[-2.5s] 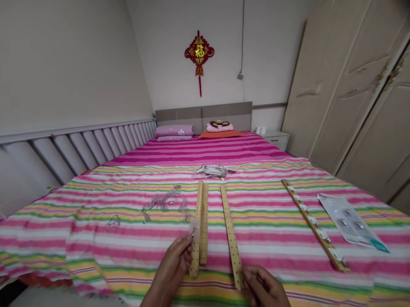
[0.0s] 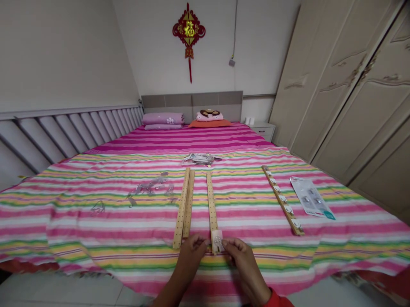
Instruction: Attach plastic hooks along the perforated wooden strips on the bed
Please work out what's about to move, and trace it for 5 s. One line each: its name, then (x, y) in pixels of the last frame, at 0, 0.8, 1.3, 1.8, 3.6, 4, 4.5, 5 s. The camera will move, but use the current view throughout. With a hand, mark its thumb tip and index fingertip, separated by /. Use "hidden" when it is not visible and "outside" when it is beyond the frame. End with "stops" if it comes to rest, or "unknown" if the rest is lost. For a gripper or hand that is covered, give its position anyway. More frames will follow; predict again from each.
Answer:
clear plastic adhesive hook: (217, 243) (215, 246) (215, 248) (215, 247) (211, 236) stops
clear plastic adhesive hook: hidden hidden hidden hidden (169, 201) (173, 207) (193, 216) (207, 223)
left hand: (210, 239)/(209, 245) (216, 234)/(215, 244) (218, 231)/(216, 244) (216, 230)/(214, 243) (169, 201)/(167, 204) (172, 206)/(169, 206) (190, 216)/(191, 219) (206, 217)/(206, 224)

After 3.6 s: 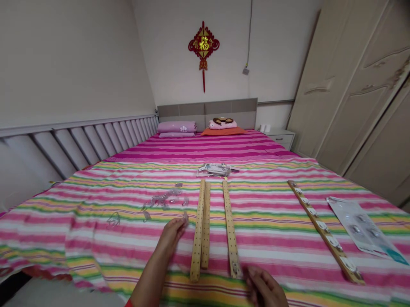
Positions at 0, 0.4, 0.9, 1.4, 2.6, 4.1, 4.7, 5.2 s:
clear plastic adhesive hook: (185, 218) (191, 227) (216, 245) (234, 256) (236, 239) (232, 241) stops
left hand: (185, 218)/(183, 222) (188, 226)/(186, 225) (212, 245)/(213, 247) (233, 250)/(232, 257) (230, 235)/(230, 238) (226, 236)/(226, 236) (203, 243)/(203, 241) (193, 245)/(192, 248)

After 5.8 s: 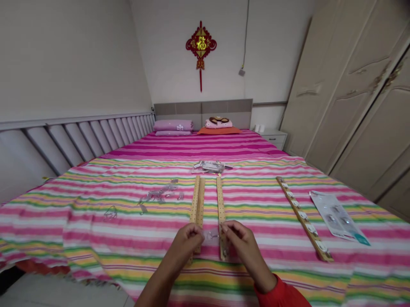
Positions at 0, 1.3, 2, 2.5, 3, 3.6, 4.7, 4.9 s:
clear plastic adhesive hook: (211, 235) (223, 213) stops
clear plastic adhesive hook: hidden hidden hidden hidden hidden (178, 196) (207, 217) (212, 223)
left hand: (204, 236)/(201, 238) (223, 209)/(220, 211) (219, 209)/(219, 210) (219, 211)/(218, 210) (221, 209)/(218, 211) (179, 201)/(180, 200) (202, 217)/(203, 216) (207, 223)/(209, 221)
right hand: (222, 226)/(221, 229) (226, 210)/(227, 214) (225, 210)/(226, 212) (225, 210)/(225, 212) (224, 209)/(226, 212) (227, 209)/(227, 214) (217, 223)/(217, 218) (217, 224)/(216, 220)

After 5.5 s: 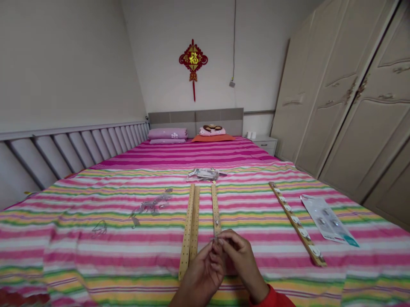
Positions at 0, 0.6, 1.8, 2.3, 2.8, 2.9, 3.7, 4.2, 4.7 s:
clear plastic adhesive hook: (216, 241) (219, 222) (216, 209) stops
clear plastic adhesive hook: hidden hidden hidden hidden hidden hidden (167, 200) (196, 221) (215, 239)
left hand: (213, 241)/(217, 242) (219, 221)/(216, 221) unknown
right hand: (219, 239)/(218, 238) (222, 219)/(223, 222) (218, 205)/(220, 207) (218, 205)/(220, 208) (222, 203)/(223, 209) (222, 204)/(223, 210) (222, 204)/(223, 210) (221, 213)/(221, 220) (221, 235)/(220, 233)

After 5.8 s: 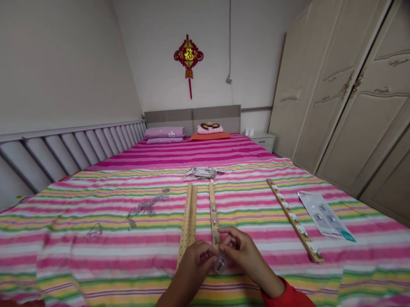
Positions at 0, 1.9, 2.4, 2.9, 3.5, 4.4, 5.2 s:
clear plastic adhesive hook: (220, 263) (213, 197) stops
clear plastic adhesive hook: hidden hidden hidden hidden hidden (143, 218) (198, 221)
right hand: (217, 246)/(217, 233) (215, 195)/(218, 200) (215, 196)/(218, 201) (214, 196)/(216, 199) (221, 210)/(221, 213) (221, 211)/(221, 212) (212, 217)/(211, 226)

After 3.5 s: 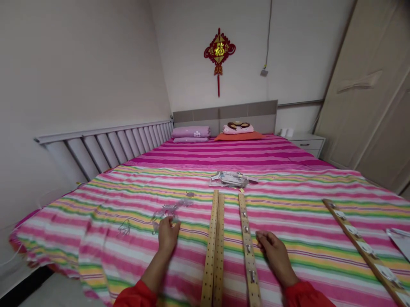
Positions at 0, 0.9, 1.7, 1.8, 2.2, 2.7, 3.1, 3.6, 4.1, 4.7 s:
clear plastic adhesive hook: hidden (167, 223) (232, 250) (240, 260) (252, 279) (251, 275) (255, 279) (258, 279) (250, 227) (243, 197)
left hand: (178, 221)/(175, 219) (172, 223)/(172, 225) (223, 249)/(224, 250) (229, 260)/(234, 262) (242, 288)/(253, 290) (245, 284)/(257, 283) (239, 278)/(249, 281) (244, 276)/(255, 276) (247, 225)/(243, 227) (242, 199)/(241, 201)
right hand: (257, 233)/(256, 235) (257, 234)/(257, 234) (251, 247)/(248, 257) (251, 250)/(244, 264) (253, 265)/(246, 269) (256, 272)/(254, 276) (262, 261)/(257, 269) (254, 270)/(255, 274) (255, 222)/(260, 232) (246, 194)/(249, 199)

